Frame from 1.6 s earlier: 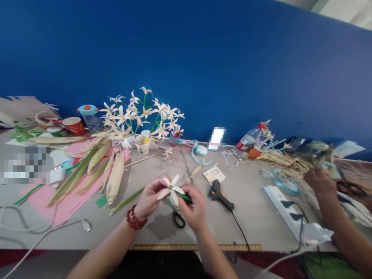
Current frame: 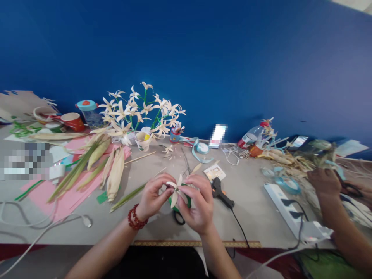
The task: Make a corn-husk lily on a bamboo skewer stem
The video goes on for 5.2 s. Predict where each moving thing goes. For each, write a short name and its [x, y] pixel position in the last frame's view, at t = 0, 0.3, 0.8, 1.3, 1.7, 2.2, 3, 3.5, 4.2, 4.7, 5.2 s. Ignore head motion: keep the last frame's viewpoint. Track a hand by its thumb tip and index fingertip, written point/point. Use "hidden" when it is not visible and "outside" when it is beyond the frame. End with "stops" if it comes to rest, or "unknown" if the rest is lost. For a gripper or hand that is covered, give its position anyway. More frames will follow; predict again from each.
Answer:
white corn-husk lily with green-wrapped stem: [177, 189] [177, 189] [176, 182] [176, 182] [178, 190] [177, 193] [177, 198] [176, 193] [173, 188] stops
black hot glue gun: [220, 191] [220, 191] [220, 191] [220, 191] [220, 191] [220, 191] [220, 191] [220, 191] [219, 192] [222, 190] [242, 181]
left hand: [173, 189]/[175, 188] [173, 189]/[175, 189] [175, 185]/[172, 183] [175, 186]/[173, 184] [174, 191]/[175, 192] [174, 193]/[176, 193] [173, 197]/[176, 197] [171, 194]/[174, 194] [169, 188]/[171, 187] stops
right hand: [182, 195]/[178, 190] [182, 194]/[178, 189] [178, 192]/[180, 183] [181, 189]/[179, 189] [180, 194]/[180, 191] [179, 197]/[180, 193] [180, 202]/[181, 195] [189, 201]/[191, 191] [223, 199]/[220, 191] [226, 199]/[226, 193] [245, 184]/[234, 182]

